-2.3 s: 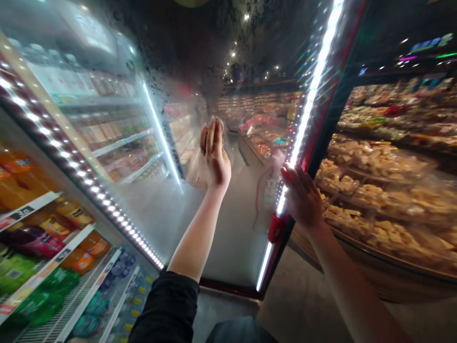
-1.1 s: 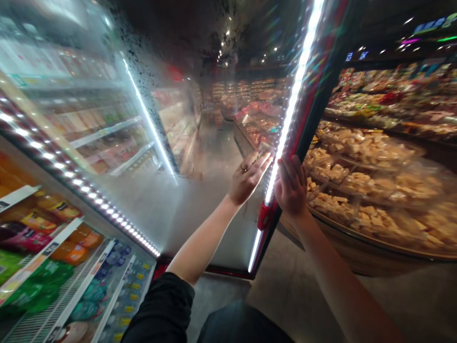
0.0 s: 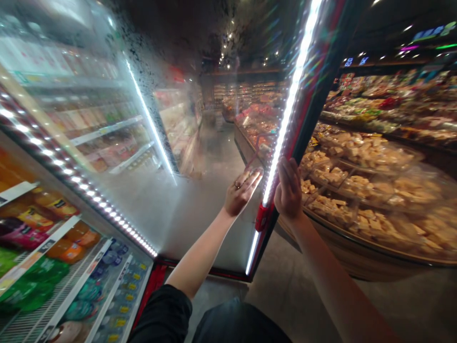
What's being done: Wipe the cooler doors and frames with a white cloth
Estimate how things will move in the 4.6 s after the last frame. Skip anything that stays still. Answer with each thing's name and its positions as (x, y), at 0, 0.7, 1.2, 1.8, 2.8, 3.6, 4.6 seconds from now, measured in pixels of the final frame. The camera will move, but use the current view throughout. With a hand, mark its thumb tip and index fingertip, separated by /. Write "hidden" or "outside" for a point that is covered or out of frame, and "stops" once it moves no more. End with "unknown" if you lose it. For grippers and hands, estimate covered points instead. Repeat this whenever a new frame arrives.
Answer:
white cloth: (252, 173) (245, 173) (226, 175) (216, 185) (184, 180) (166, 163) (143, 167)
glass cooler door with red frame: (208, 148) (208, 149) (205, 150) (200, 151) (188, 158) (178, 156) (164, 158)
left hand: (253, 185)/(265, 174) (243, 183)/(252, 169) (225, 184)/(234, 172) (215, 191)/(224, 184) (187, 187)/(191, 179) (167, 173)/(166, 162) (145, 176)/(143, 166)
right hand: (282, 183)/(279, 165) (276, 189)/(275, 173) (258, 195)/(250, 180) (242, 193)/(236, 177) (213, 191)/(202, 175) (192, 186)/(184, 169) (163, 183)/(149, 166)

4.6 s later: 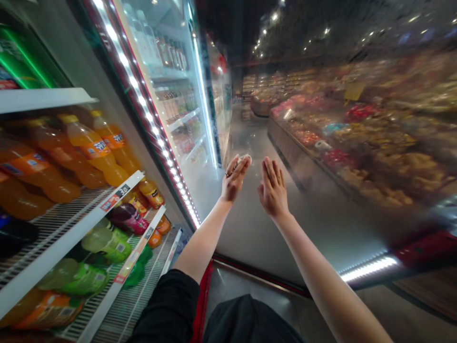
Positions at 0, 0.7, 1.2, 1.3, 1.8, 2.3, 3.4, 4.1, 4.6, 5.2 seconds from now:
white cloth: (242, 162) (206, 162) (195, 161) (184, 152) (179, 160) (186, 167) (214, 179) (232, 167) (244, 165) (251, 166)
glass cooler door with red frame: (278, 152) (270, 152) (263, 153) (261, 152) (260, 151) (256, 148) (256, 148) (260, 145) (268, 144) (274, 146)
left hand: (240, 172)/(247, 160) (208, 169)/(210, 158) (194, 167)/(200, 158) (186, 159)/(190, 149) (180, 167)/(184, 157) (189, 171)/(190, 161) (218, 190)/(213, 176) (230, 181)/(235, 164) (238, 178)/(250, 163) (248, 181)/(254, 164)
right hand: (263, 182)/(264, 162) (249, 177)/(250, 158) (237, 175)/(244, 156) (236, 175)/(243, 157) (237, 176)/(245, 156) (238, 177)/(243, 154) (245, 193)/(244, 170) (258, 193)/(261, 170) (273, 196)/(288, 178) (291, 203)/(308, 183)

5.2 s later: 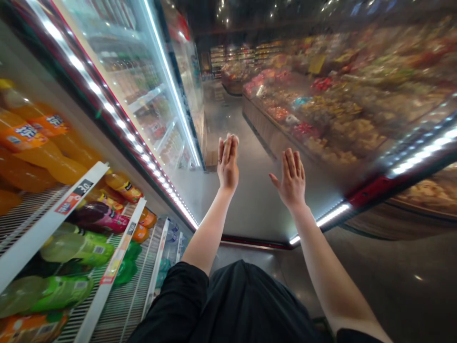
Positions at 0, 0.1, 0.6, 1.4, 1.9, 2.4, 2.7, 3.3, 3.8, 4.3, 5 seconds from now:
white cloth: (231, 142) (228, 150) (245, 153) (302, 145) (328, 143) (348, 153) (354, 174) (326, 174) (359, 176) (333, 173) (302, 178)
glass cooler door with red frame: (251, 119) (256, 118) (265, 119) (285, 117) (291, 116) (282, 117) (279, 118) (275, 116) (280, 118) (280, 121) (275, 122)
left hand: (229, 158)/(234, 140) (230, 162)/(231, 145) (247, 163)/(248, 145) (298, 161)/(311, 142) (323, 159)/(337, 138) (341, 165)/(361, 151) (352, 182)/(369, 179) (319, 183)/(341, 176) (357, 183)/(375, 177) (328, 182)/(349, 174) (296, 184)/(316, 180)
right hand: (270, 173)/(284, 152) (280, 173)/(300, 152) (294, 174)/(311, 151) (364, 175)/(378, 153) (374, 173)/(376, 154) (385, 177)/(388, 153) (389, 180)/(394, 154) (395, 181)/(391, 160) (393, 180)/(387, 162) (400, 177)/(384, 162) (379, 180)/(379, 157)

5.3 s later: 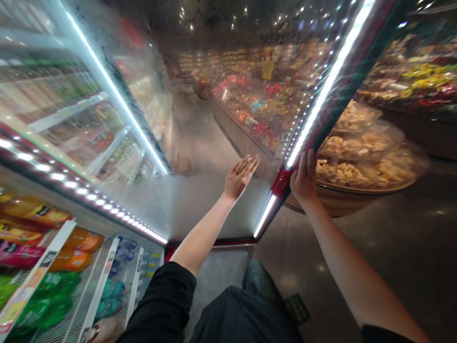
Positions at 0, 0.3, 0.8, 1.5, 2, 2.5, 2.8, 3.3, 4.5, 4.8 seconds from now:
white cloth: (249, 163) (272, 177) outside outside outside outside outside outside outside outside
glass cooler door with red frame: (211, 124) (212, 132) outside outside outside outside outside outside outside outside
left hand: (246, 172)/(257, 162) (270, 185)/(279, 178) outside outside outside outside outside outside outside outside
right hand: (297, 171)/(301, 152) (290, 180)/(301, 166) unknown

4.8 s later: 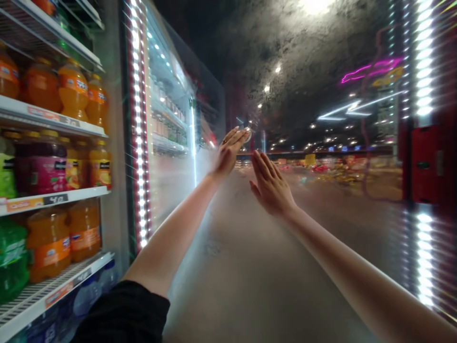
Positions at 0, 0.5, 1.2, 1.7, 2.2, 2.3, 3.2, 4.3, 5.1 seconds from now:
white cloth: (241, 135) (227, 140) (211, 158) (194, 161) (182, 156) (178, 151) (162, 152) (148, 171) (164, 171)
glass cooler door with red frame: (253, 148) (253, 156) (244, 159) (242, 158) (230, 164) stops
left hand: (234, 146)/(250, 133) (220, 150)/(236, 137) (204, 168)/(217, 153) (192, 168)/(201, 155) (181, 164)/(189, 152) (179, 160)/(186, 148) (159, 160)/(167, 148) (151, 175)/(154, 162) (165, 181)/(170, 168)
right hand: (252, 181)/(254, 154) (246, 182)/(246, 157) (224, 184)/(220, 160) (210, 180)/(203, 158) (198, 182)/(191, 158) (198, 182)/(191, 158) (197, 185)/(190, 162) (197, 185)/(189, 161) (196, 189)/(187, 164)

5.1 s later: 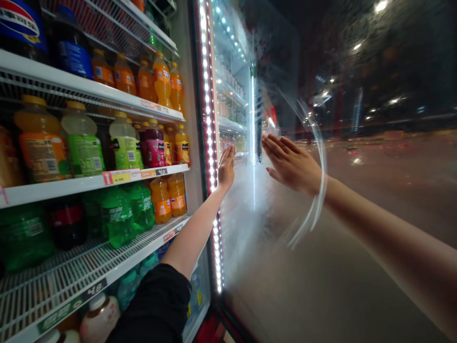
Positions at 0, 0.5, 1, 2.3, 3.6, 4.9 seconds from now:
white cloth: (230, 151) (240, 153) (250, 148) (297, 144) (356, 156) (437, 189)
glass cooler door with red frame: (321, 141) (327, 138) (333, 139) (350, 142) (389, 148) (386, 132)
left hand: (231, 161)/(236, 147) (241, 162)/(247, 148) (249, 159)/(256, 144) (286, 158)/(313, 139) (331, 173)/(381, 151) (397, 185)/(399, 172)
right hand: (268, 169)/(259, 140) (302, 187)/(305, 152) (301, 188)/(307, 154) (339, 204)/(360, 170) (404, 211)/(452, 170) (444, 183)/(433, 161)

